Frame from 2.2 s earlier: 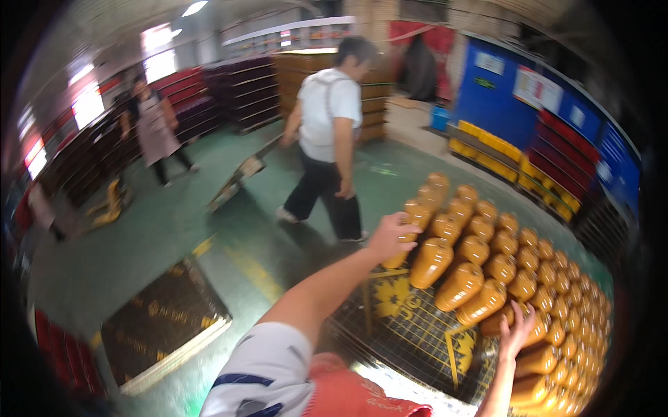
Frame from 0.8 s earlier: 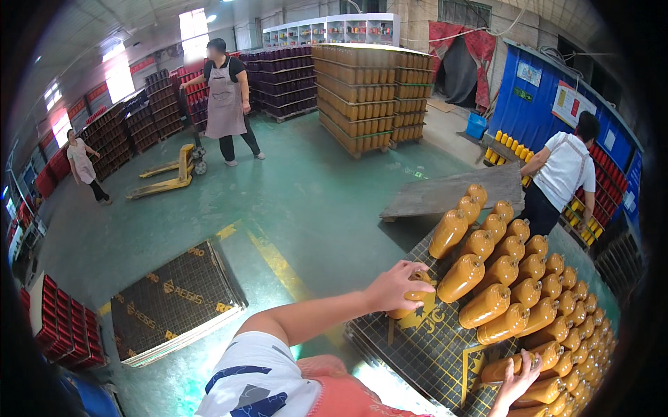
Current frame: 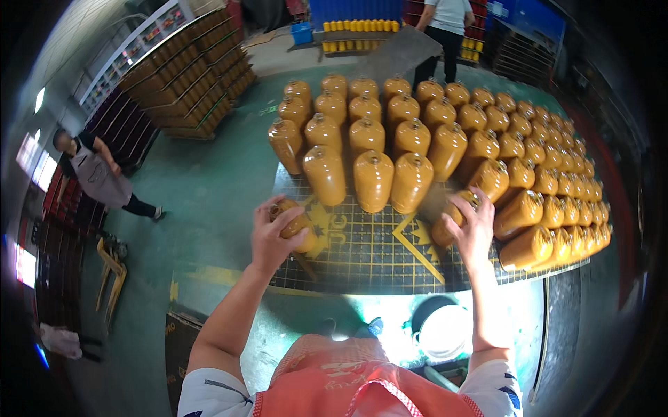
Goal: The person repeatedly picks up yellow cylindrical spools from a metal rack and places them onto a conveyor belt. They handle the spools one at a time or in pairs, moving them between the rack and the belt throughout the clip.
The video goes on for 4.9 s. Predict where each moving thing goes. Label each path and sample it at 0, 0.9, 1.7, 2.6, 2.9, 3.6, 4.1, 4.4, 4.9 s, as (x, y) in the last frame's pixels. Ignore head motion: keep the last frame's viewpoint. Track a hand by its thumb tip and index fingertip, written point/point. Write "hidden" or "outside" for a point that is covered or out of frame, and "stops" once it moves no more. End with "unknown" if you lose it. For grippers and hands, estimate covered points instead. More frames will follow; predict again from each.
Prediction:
yellow cylindrical bottle: (294, 226) outside hidden hidden hidden hidden hidden hidden hidden
yellow cylindrical bottle: (454, 217) outside outside hidden hidden hidden hidden hidden hidden
yellow cylindrical bottle: (325, 174) (325, 174) (325, 174) (325, 174) (325, 174) (325, 174) (325, 174) (325, 174) (340, 155)
yellow cylindrical bottle: (411, 182) (411, 182) (411, 182) (411, 182) (411, 182) (411, 182) (411, 182) (411, 182) (415, 154)
left hand: (302, 230)/(301, 211) (383, 371)/(407, 355) outside outside outside (314, 344)/(319, 337) (319, 177)/(318, 156) (341, 165)/(343, 142) (335, 166)/(336, 149)
right hand: (447, 218)/(453, 198) outside outside outside outside outside (428, 282)/(435, 261) (397, 169)/(397, 146) (395, 173)/(392, 154)

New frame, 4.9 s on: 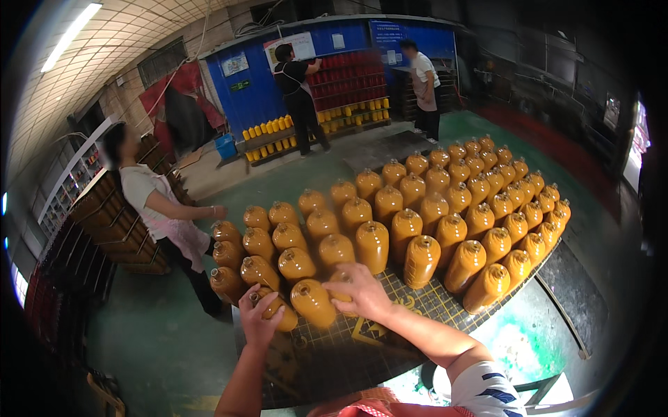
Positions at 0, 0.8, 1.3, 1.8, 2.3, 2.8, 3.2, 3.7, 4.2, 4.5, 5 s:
yellow cylindrical bottle: (343, 291) outside hidden hidden hidden hidden hidden hidden hidden hidden hidden
yellow cylindrical bottle: (313, 303) (313, 303) (313, 303) (313, 303) (313, 303) (313, 303) (313, 303) (313, 303) (310, 298) (351, 412) hidden
yellow cylindrical bottle: (422, 261) (422, 261) (422, 261) (422, 261) (422, 261) (422, 261) (422, 261) (422, 261) (424, 268) (467, 403) hidden
left hand: (280, 310)/(274, 295) outside unknown

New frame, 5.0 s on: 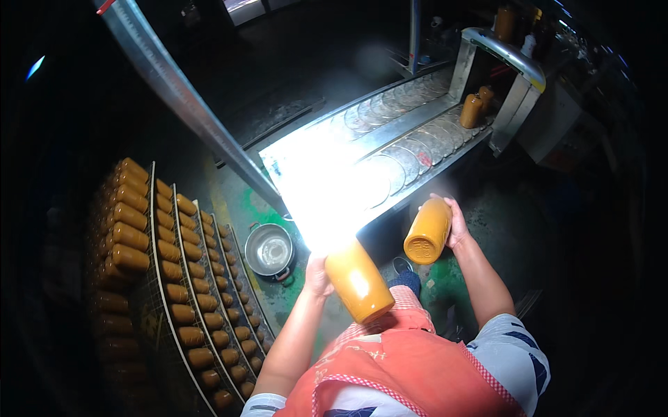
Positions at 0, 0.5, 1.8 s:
yellow cylindrical bottle: (356, 277) (421, 217) (384, 151)
yellow cylindrical bottle: (428, 230) (461, 230) (398, 140)
left hand: (327, 246)/(342, 237) (418, 190)/(433, 193) (396, 156)/(393, 143)
right hand: (447, 196)/(430, 195) (459, 198)/(447, 200) (402, 136)/(397, 124)

